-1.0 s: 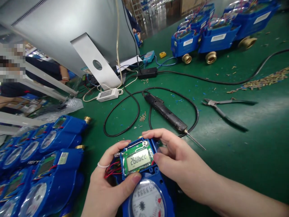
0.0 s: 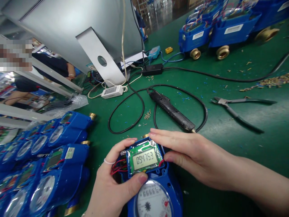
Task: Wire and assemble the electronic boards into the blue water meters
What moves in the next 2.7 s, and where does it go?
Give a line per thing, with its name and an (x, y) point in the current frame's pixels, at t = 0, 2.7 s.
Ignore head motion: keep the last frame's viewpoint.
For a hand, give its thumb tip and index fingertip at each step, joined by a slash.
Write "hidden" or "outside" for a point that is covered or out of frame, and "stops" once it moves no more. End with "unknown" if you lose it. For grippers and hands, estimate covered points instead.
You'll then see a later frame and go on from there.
left hand: (148, 168)/(133, 142) (142, 172)/(134, 141)

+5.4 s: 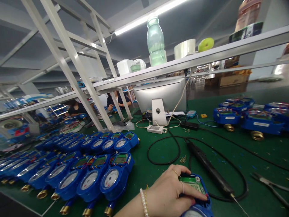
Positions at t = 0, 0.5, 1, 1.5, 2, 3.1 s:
left hand: (195, 205)/(208, 199) (194, 205)/(209, 199) (187, 196)/(208, 202) (187, 194)/(205, 197) (189, 196)/(209, 198) (185, 193)/(207, 196)

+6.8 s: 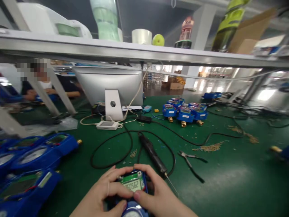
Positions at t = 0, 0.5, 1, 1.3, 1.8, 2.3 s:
blue water meter with LCD board: (132, 199) (127, 205) (123, 206) (122, 204) stops
right hand: (130, 198)/(131, 169) (129, 190)/(130, 168) (124, 191)/(130, 168) (124, 188)/(130, 168) (123, 188)/(129, 169) (130, 189)/(131, 167)

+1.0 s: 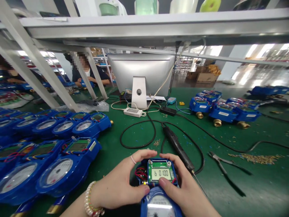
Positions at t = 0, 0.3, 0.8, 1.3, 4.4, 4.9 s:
blue water meter with LCD board: (159, 190) (157, 188) (158, 187) (157, 187) hidden (161, 184)
left hand: (146, 188)/(153, 153) (154, 189)/(152, 154) (152, 188)/(156, 158) (155, 186)/(159, 159) unknown

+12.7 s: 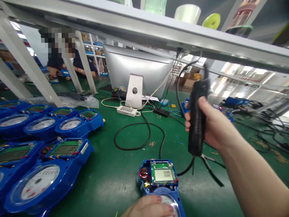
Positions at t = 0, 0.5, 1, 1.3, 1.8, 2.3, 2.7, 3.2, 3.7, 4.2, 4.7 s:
blue water meter with LCD board: (152, 182) (165, 193) (167, 190) (168, 189) (169, 191) (169, 190) (168, 190) (167, 192) (167, 193) (166, 192) (168, 193)
black electric screwdriver: (197, 118) (179, 147) (182, 155) stops
right hand: (198, 99)/(187, 110) (170, 146)/(171, 140) (176, 180)/(160, 157) (176, 180)/(161, 158) stops

